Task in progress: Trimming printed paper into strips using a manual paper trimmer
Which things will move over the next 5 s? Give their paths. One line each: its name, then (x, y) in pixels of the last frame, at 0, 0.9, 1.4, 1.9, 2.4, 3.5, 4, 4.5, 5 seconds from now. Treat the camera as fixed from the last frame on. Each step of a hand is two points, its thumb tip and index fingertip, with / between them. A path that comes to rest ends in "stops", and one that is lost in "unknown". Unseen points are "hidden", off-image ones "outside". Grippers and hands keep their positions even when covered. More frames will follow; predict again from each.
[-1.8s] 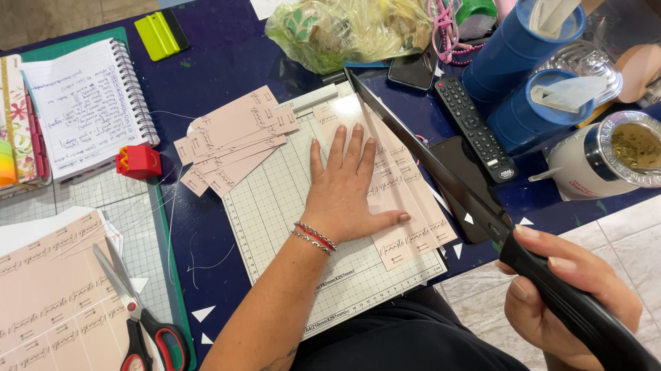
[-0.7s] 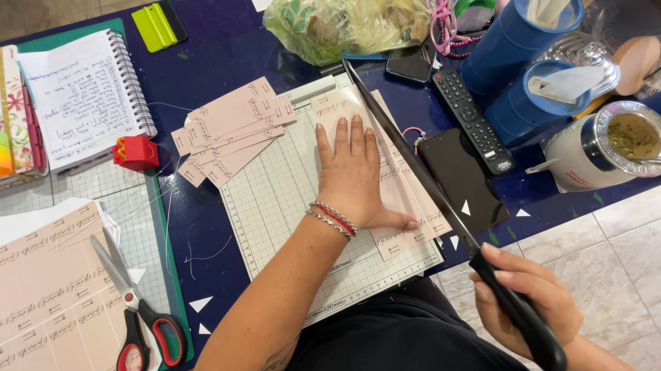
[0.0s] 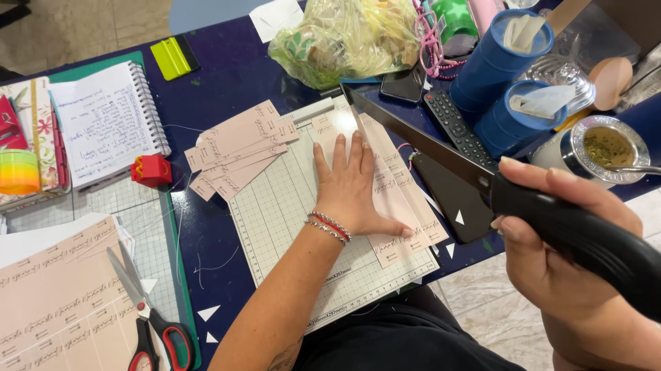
black paper trimmer blade arm: (480, 180) (482, 175) (483, 175) (484, 175) (484, 175) (465, 220) (465, 218) (450, 228) (424, 219)
left hand: (412, 239)/(367, 144) (412, 236)/(367, 142) (412, 234)/(367, 142) stops
right hand: (507, 224)/(552, 176) (518, 213)/(569, 171) (519, 213)/(570, 170) (518, 212)/(570, 172) (518, 215)/(568, 176) (487, 269)/(511, 250) (487, 270)/(511, 250) (477, 286)/(497, 272) (454, 300)/(473, 292)

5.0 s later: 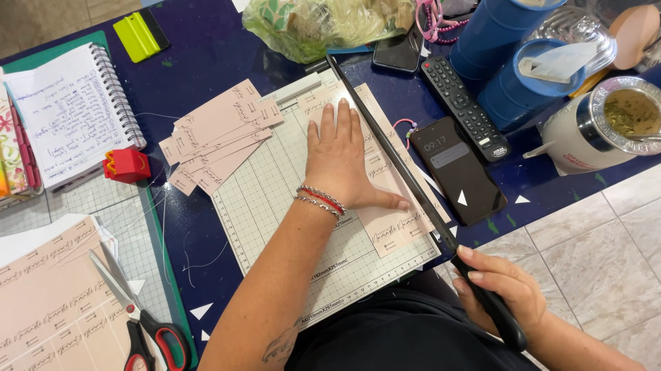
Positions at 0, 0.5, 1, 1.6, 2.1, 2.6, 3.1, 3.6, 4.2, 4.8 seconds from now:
black paper trimmer blade arm: (423, 201) (412, 194) (443, 212) (417, 198) (411, 192) (420, 201) (429, 206) (489, 146) (496, 122) (493, 124)
left hand: (411, 212)/(354, 110) (407, 212)/(353, 112) (407, 209)/(353, 110) (409, 211)/(353, 110) (409, 212)/(353, 109) (406, 219)/(352, 111) (407, 219)/(353, 109) (374, 134)/(365, 106) (185, 268)/(158, 215) (382, 190)/(355, 131)
right hand: (457, 285)/(477, 278) (447, 285)/(463, 278) (474, 282)/(500, 275) (454, 282)/(473, 283) (448, 279)/(470, 284) (453, 284)/(476, 283) (460, 285)/(486, 281) (533, 190)/(619, 138) (543, 160)/(632, 94) (526, 187)/outside

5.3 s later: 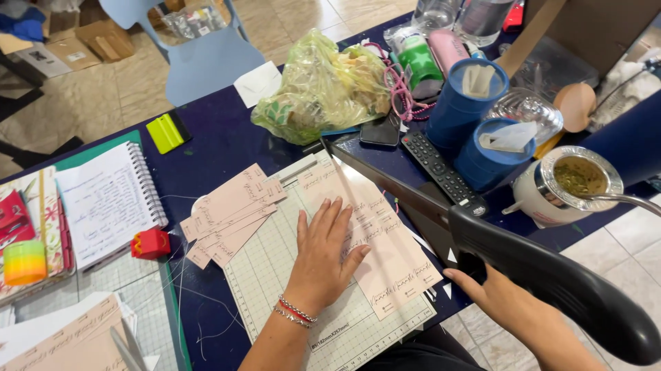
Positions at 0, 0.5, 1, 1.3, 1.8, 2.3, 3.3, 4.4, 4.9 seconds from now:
right hand: (446, 276)/(473, 234) (439, 264)/(463, 221) (443, 269)/(460, 221) (443, 269)/(465, 254) (449, 264)/(468, 218) (426, 217)/(409, 204) (485, 239)/(484, 211) stops

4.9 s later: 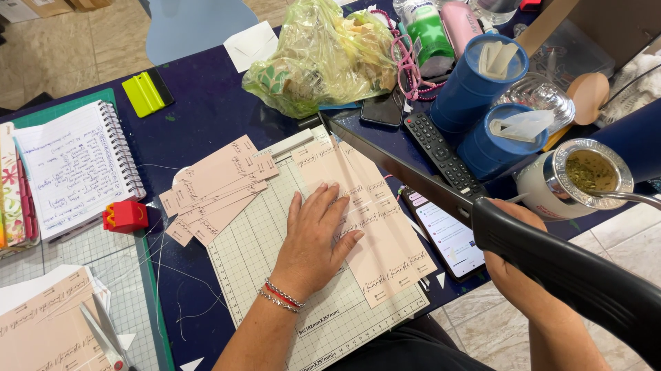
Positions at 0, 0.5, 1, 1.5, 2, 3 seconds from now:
left hand: (359, 234)/(347, 200) (358, 235)/(347, 201) (358, 237)/(347, 202) (358, 237)/(348, 201) (364, 255)/(335, 191) (376, 260)/(346, 193)
right hand: (488, 231)/(489, 201) (485, 232)/(489, 202) (487, 230)/(490, 201) (488, 231)/(489, 200) (482, 250)/(501, 231) (342, 139)/(355, 148)

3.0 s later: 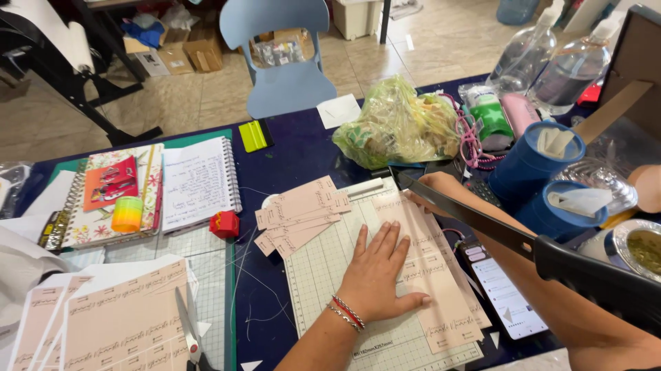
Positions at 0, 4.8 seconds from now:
pink printed paper sheet: (430, 268) (432, 253)
left hand: (431, 300)/(407, 237) (437, 281)/(401, 212)

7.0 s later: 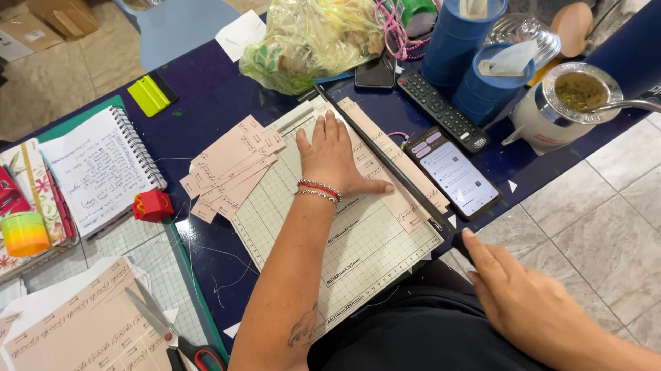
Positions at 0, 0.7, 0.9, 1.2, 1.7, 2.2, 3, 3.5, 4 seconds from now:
black paper trimmer blade arm: (405, 183) (463, 174) (462, 165) (457, 142) (459, 144) (456, 147) (457, 143) (439, 138) (426, 135)
narrow pink printed paper strip: (374, 170) (373, 168) (376, 168) (371, 165) (376, 168) (363, 212) (367, 224) (385, 181) (380, 172)
left hand: (395, 192)/(339, 120) (395, 187)/(339, 116) (394, 185)/(339, 115) (393, 182)/(340, 115) (386, 166)/(343, 116) (358, 262)/(326, 227) (381, 219)/(351, 165) (389, 179)/(344, 116) (387, 174)/(340, 111)
right hand: (474, 281)/(468, 233) (529, 238)/(563, 214) (530, 227)/(585, 194) (533, 201)/(578, 156) (531, 207)/(598, 168) (521, 206)/(572, 167) (518, 182)/(554, 134) unknown

